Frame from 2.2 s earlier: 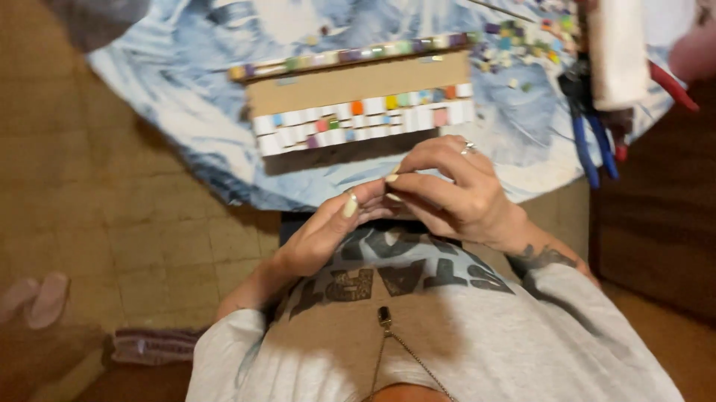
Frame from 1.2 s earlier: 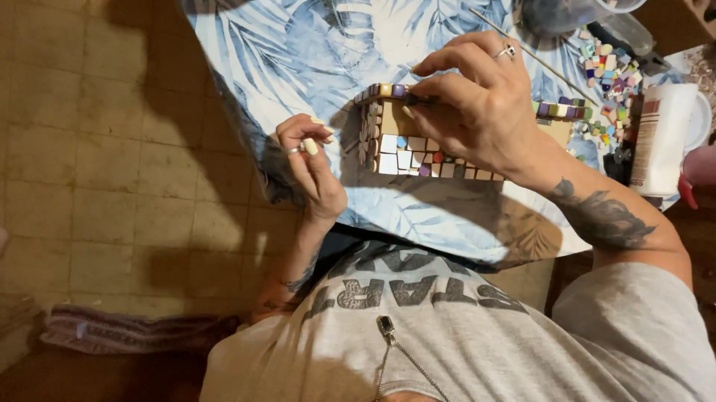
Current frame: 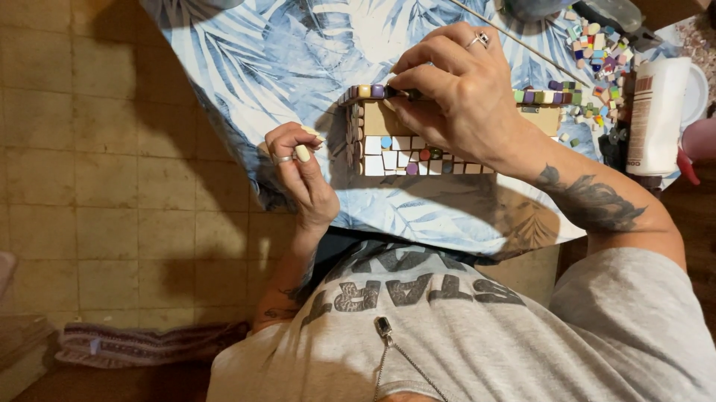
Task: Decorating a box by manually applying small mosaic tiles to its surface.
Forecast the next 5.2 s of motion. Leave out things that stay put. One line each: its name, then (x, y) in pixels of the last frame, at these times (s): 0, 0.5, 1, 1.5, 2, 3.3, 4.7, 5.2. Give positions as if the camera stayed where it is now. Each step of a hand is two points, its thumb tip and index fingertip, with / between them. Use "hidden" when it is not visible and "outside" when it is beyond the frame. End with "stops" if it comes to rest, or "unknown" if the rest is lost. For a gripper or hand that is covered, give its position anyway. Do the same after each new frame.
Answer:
left hand: (301, 151)/(315, 142) (302, 150)/(319, 143) (308, 149)/(314, 131) (315, 132)/(313, 110) (335, 132)/(320, 119) (346, 125)/(325, 113) (317, 174)/(315, 159) (479, 264)/(491, 213)
right hand: (383, 95)/(394, 81) (382, 94)/(395, 81) (426, 99)/(442, 56) (616, 129)/(624, 136) (635, 152)/(611, 173) (599, 121)/(600, 120) (609, 121)/(613, 124) (494, 224)/(533, 187)

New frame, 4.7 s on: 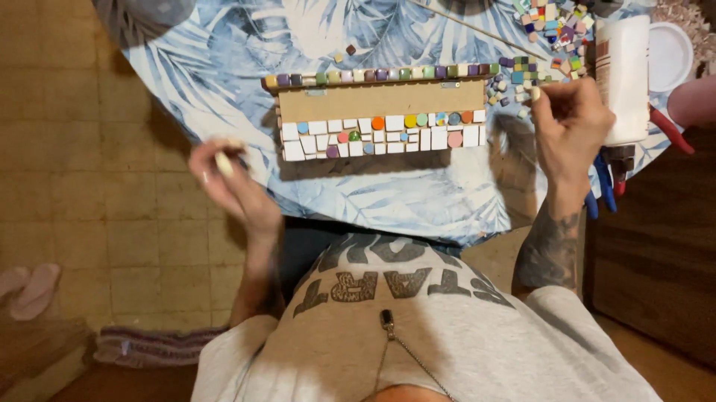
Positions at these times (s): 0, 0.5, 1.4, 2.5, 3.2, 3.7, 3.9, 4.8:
small pale green mosaic tile: hidden (401, 190) hidden (294, 88) (288, 77) stops
left hand: (226, 159)/(222, 145) (350, 227)/(392, 184) (374, 214)/(377, 209) (213, 146)/(224, 130) (224, 136)/(236, 126) stops
right hand: (542, 89)/(545, 92) (396, 195)/(420, 154) (383, 219)/(383, 196) (323, 102)/(326, 78) (315, 89)/(311, 72) (311, 83)/(311, 71) (314, 82)/(312, 70) (312, 85)/(309, 62)

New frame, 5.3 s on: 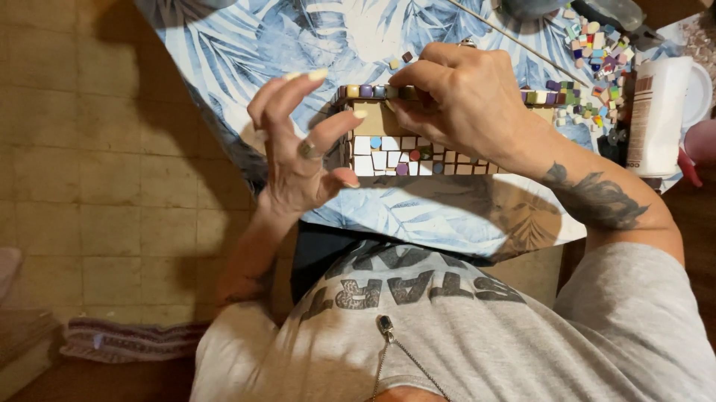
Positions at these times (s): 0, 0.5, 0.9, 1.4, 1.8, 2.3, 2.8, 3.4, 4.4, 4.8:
left hand: (350, 185)/(354, 110) (386, 174)/(391, 90) (385, 169)/(390, 87) (396, 172)/(392, 91) (397, 175)/(397, 87) (398, 101)/(391, 60) (402, 104)/(368, 36) (402, 101)/(367, 38) (399, 103)/(387, 101) (378, 192)/(314, 68)
right hand: (394, 94)/(398, 83) (394, 95)/(403, 84) (394, 94)/(403, 83) (398, 95)/(405, 83) (451, 94)/(460, 48) (632, 130)/(601, 151) (623, 150)/(592, 173) (620, 149)/(592, 176) (639, 152)/(592, 167) (601, 161)/(637, 111)

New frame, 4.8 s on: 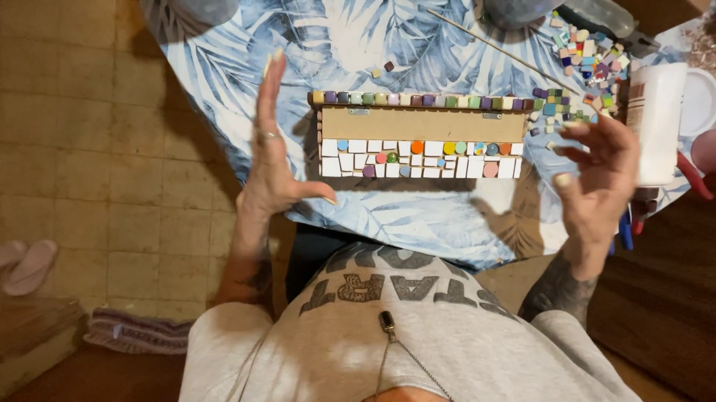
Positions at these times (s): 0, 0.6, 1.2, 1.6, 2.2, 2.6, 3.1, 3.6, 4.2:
left hand: (336, 193)/(267, 78) (361, 176)/(279, 96) (328, 194)/(272, 83) (262, 162)/(276, 75) (250, 142)/(274, 89) (259, 135)/(281, 89) (260, 126)/(281, 81) (268, 125)/(287, 83) (268, 118)/(290, 81)
right hand: (561, 167)/(598, 117) (484, 178)/(580, 91) (503, 190)/(584, 78) (421, 186)/(413, 169) (387, 140)/(371, 122) (385, 135)/(367, 113) (383, 137)/(368, 114) (380, 135)/(355, 111) (377, 133)/(353, 108)

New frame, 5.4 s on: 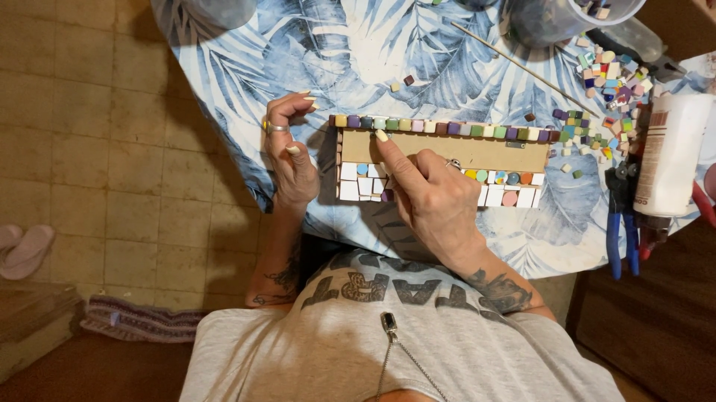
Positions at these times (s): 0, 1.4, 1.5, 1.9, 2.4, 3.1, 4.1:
left hand: (291, 151)/(310, 105) (306, 149)/(312, 101) (305, 149)/(311, 102) (308, 145)/(310, 99) (309, 144)/(315, 99) (316, 141)/(319, 101) (352, 225)/(319, 114)
right hand: (400, 164)/(378, 139) (451, 240)/(451, 238) (459, 242)/(460, 241) (475, 247)/(476, 245) (500, 235)/(501, 232) (562, 146)/(567, 122) (591, 219)/(578, 99)

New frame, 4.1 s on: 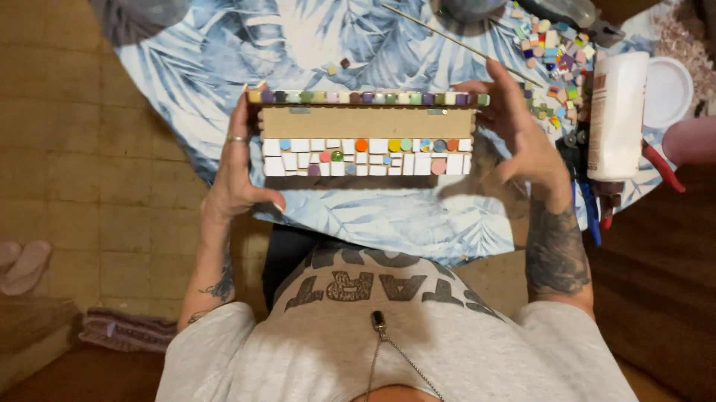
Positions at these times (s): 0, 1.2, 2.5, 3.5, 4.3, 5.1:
mosaic-decorated wooden box: (367, 133) (367, 139) (367, 139) (368, 142) (283, 92) (279, 82)
thin wooden stick: (461, 44) (555, 104) (540, 169) (540, 169) hidden hidden
left hand: (285, 204)/(243, 98) (253, 232)/(217, 113) (280, 208)/(236, 115) (304, 186)/(247, 96) (253, 153)/(154, 91) (252, 151)/(150, 90)
right hand: (504, 178)/(485, 63) (551, 143)/(571, 132) (510, 106)/(507, 86) (447, 188)/(487, 96) (373, 93)/(350, 14) (370, 113)/outside

